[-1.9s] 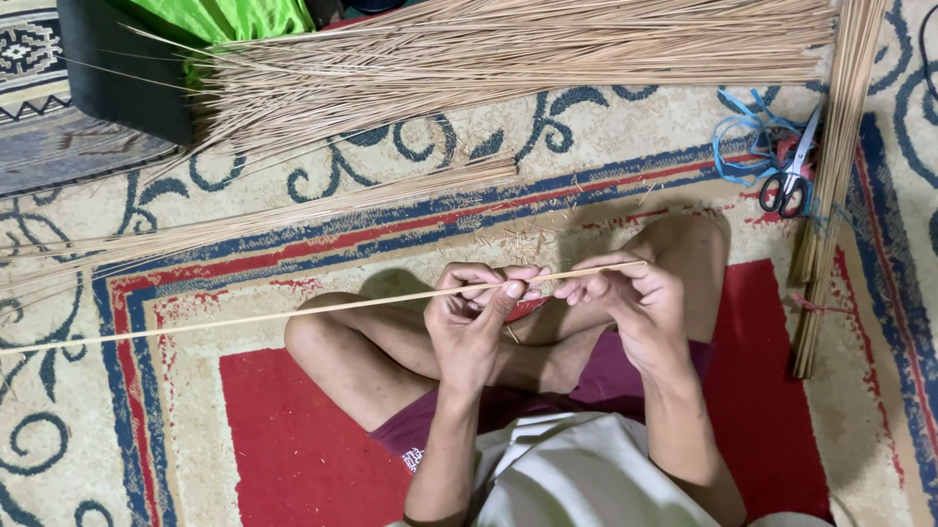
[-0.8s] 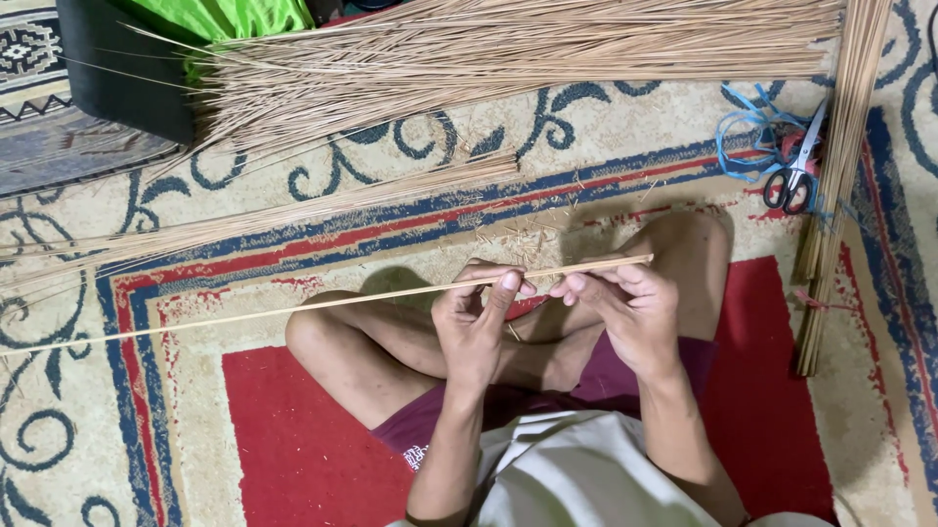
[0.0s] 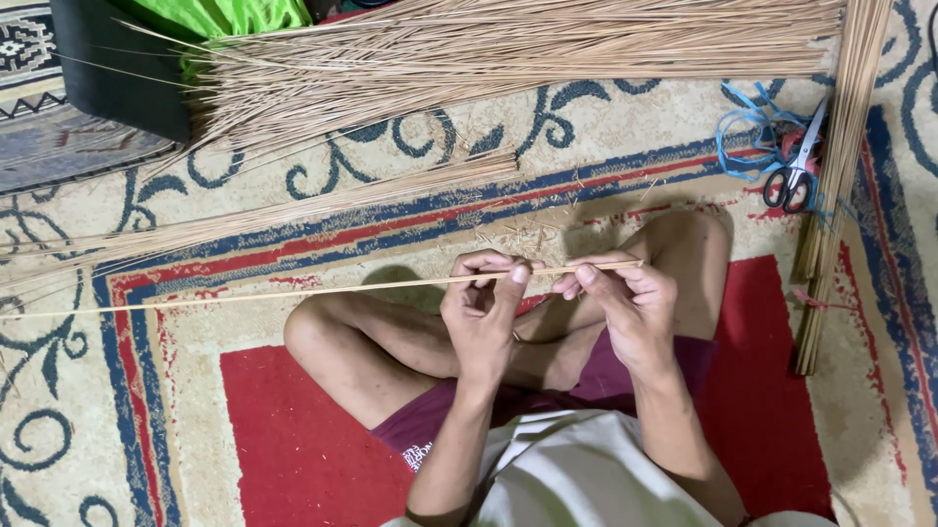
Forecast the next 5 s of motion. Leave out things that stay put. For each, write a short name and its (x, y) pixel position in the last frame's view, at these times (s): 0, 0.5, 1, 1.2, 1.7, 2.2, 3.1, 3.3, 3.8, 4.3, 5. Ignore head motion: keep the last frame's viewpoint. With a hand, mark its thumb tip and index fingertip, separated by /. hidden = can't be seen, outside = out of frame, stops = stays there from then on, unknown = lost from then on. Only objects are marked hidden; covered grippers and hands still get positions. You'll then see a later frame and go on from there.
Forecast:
thin tan palm-rib stick: (319, 291) (310, 291) (306, 293) (321, 269) (408, 223) (385, 222) (342, 267) stops
thin tan palm-rib stick: hidden hidden hidden hidden hidden hidden (614, 75) (650, 110) (729, 186) (777, 191) (802, 157)
left hand: (523, 266)/(509, 263) (500, 262)/(488, 264) (498, 259)/(488, 259) (469, 236)/(478, 236) (399, 221)/(412, 223) (408, 221)/(421, 239) (442, 244)/(448, 249) (426, 220)/(432, 209) (446, 169)/(444, 145) (411, 178)/(389, 182) (413, 246)/(450, 241)
right hand: (580, 267)/(567, 263) (629, 246)/(599, 267) (609, 259)/(590, 248) (598, 212)/(599, 213) (627, 176)/(644, 184) (632, 161)/(654, 169) (630, 82)/(627, 74) (697, 127)/(706, 109) (796, 194)/(803, 191) (754, 200)/(772, 200) (704, 157)/(701, 147)

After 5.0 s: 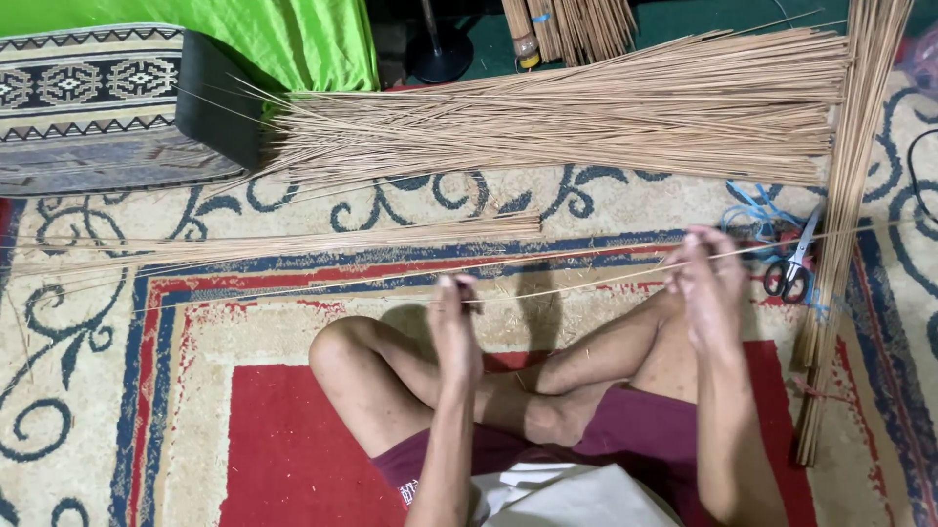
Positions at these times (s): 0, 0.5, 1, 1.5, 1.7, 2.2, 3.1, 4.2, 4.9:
thin tan palm-rib stick: (769, 246) (768, 261) (805, 253) (750, 248) (743, 235) (727, 252) (722, 276) (709, 282) (672, 299)
left hand: (442, 280)/(474, 281) (475, 295)/(521, 303) (450, 313)/(466, 303) (411, 319)/(420, 317) (409, 321)/(422, 322) (404, 356)/(413, 354) (470, 324)/(476, 303) (483, 323)/(502, 319) (474, 322)/(499, 327)
right hand: (694, 239)/(691, 230) (629, 260)/(621, 255) (592, 280)/(573, 287) (539, 282)/(520, 292) (545, 285)/(527, 292) (556, 292)/(541, 300) (544, 305)/(525, 313) (537, 316)/(526, 294) (560, 313)/(542, 302)

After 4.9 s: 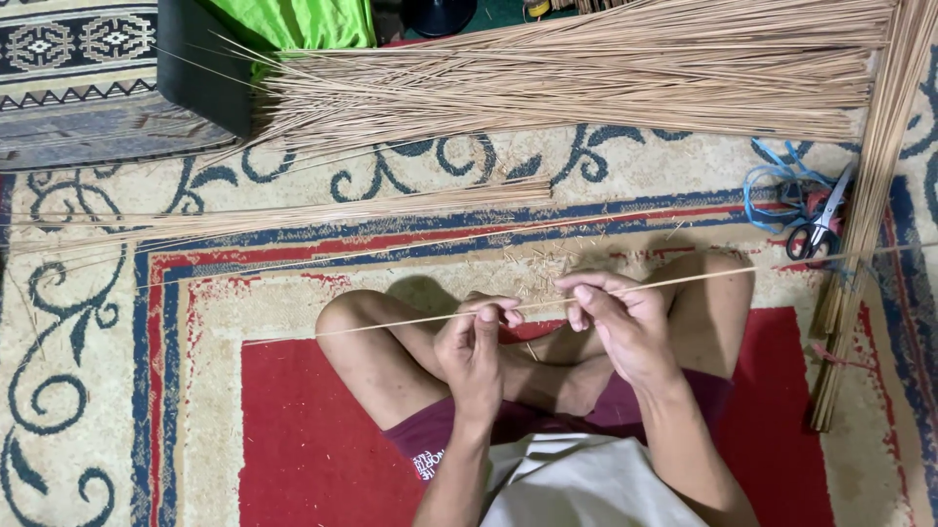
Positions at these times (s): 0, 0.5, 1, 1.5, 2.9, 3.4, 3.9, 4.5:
thin tan palm-rib stick: (703, 275) (659, 288) (598, 304) (575, 313) (601, 305) (569, 303) (502, 308) (524, 311)
left hand: (490, 302)/(515, 306) (474, 300)/(500, 311) (496, 307)/(518, 309) (468, 306)/(492, 311) (557, 326)/(537, 300) (492, 301)/(511, 300) (496, 299)/(523, 301) (493, 302)/(520, 305)
right hand: (579, 290)/(560, 278) (586, 288)/(565, 278) (584, 298)/(562, 293) (571, 316)/(557, 310) (588, 302)/(568, 297) (581, 304)/(566, 296) (618, 294)/(588, 288) (590, 314)/(574, 302)

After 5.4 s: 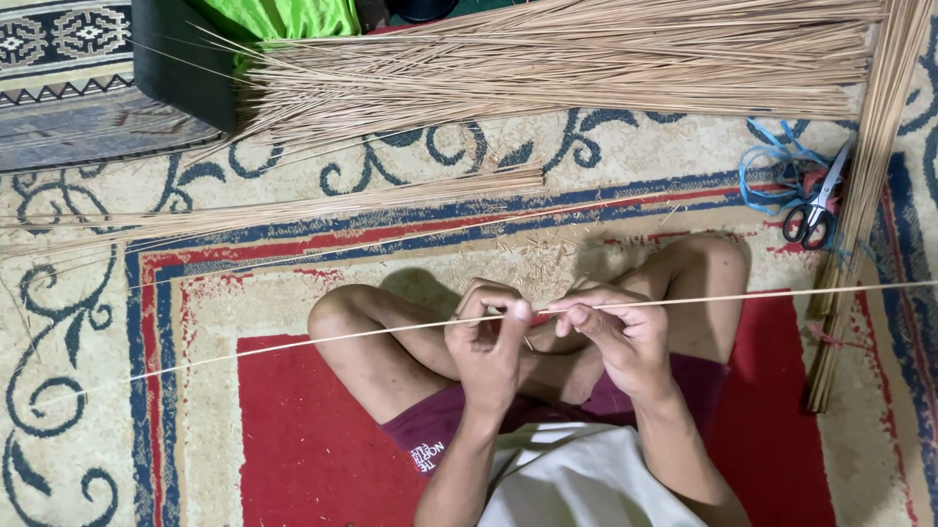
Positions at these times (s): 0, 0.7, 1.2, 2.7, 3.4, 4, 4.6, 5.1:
thin tan palm-rib stick: (520, 313) (496, 303) (492, 304) (489, 302) (483, 305) (481, 307) (518, 290) (503, 295)
left hand: (527, 297)/(522, 309) (516, 291)/(539, 300) (520, 290)/(543, 300) (501, 289)/(522, 300) (513, 293)/(531, 295) (514, 292)/(533, 296) (506, 289)/(515, 288) (524, 286)/(542, 292)
right hand: (574, 308)/(554, 308) (608, 286)/(587, 281) (600, 287)/(588, 270) (571, 306)/(558, 300) (600, 287)/(581, 287) (560, 316)/(559, 324) (630, 269)/(615, 250) (610, 285)/(609, 264)

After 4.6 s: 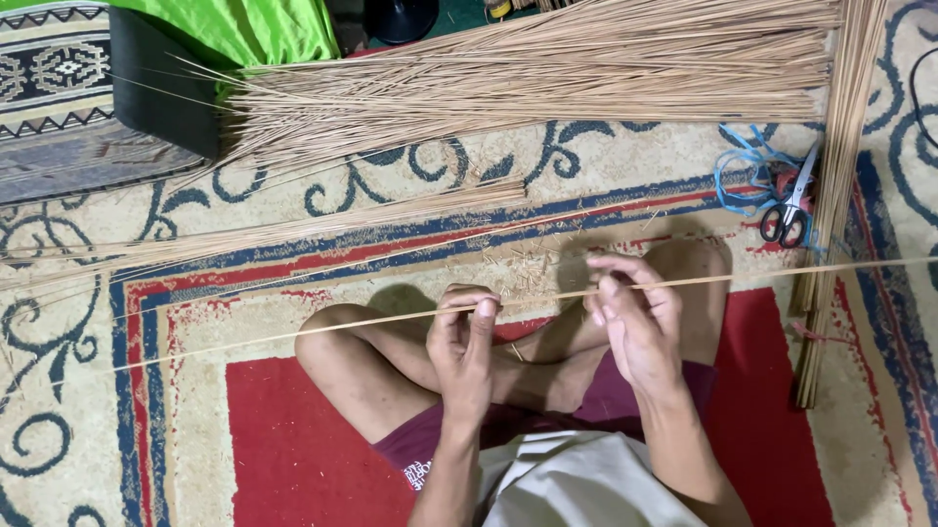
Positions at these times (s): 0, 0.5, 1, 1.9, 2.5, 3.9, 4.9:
thin tan palm-rib stick: (498, 303) (484, 308) (505, 303) (477, 314) (455, 311) (466, 313) (420, 331)
left hand: (486, 302)/(495, 301) (503, 299)/(521, 304) (490, 297)/(510, 302) (478, 301)/(504, 317) (478, 298)/(502, 314) (478, 300)/(510, 300) (484, 305)/(514, 302)
right hand: (606, 277)/(591, 259) (589, 293)/(587, 272) (609, 279)/(597, 259) (613, 289)/(598, 274) (646, 267)/(630, 243) (577, 313)/(569, 279) (567, 308)/(563, 316)

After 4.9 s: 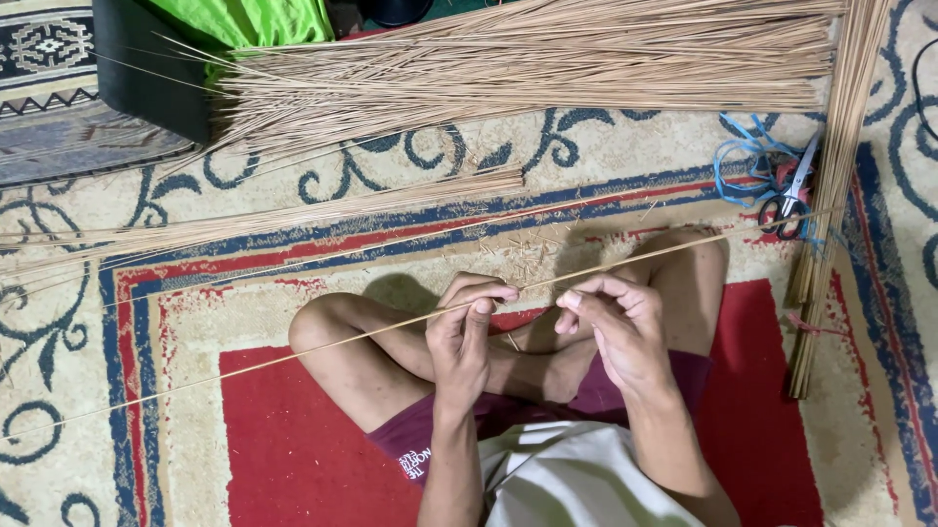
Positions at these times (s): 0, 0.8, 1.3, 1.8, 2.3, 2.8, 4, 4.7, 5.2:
thin tan palm-rib stick: (418, 319) (438, 306) (418, 305) (407, 303) (401, 306) (392, 316) (445, 315) (445, 316) (440, 326)
right hand: (568, 297)/(563, 305) (572, 289)/(582, 227) (577, 277)/(566, 260) (585, 277)/(565, 282) (582, 294)/(570, 300) (603, 281)/(585, 277) (596, 279)/(579, 276) (600, 281)/(583, 279) (645, 284)/(578, 283)

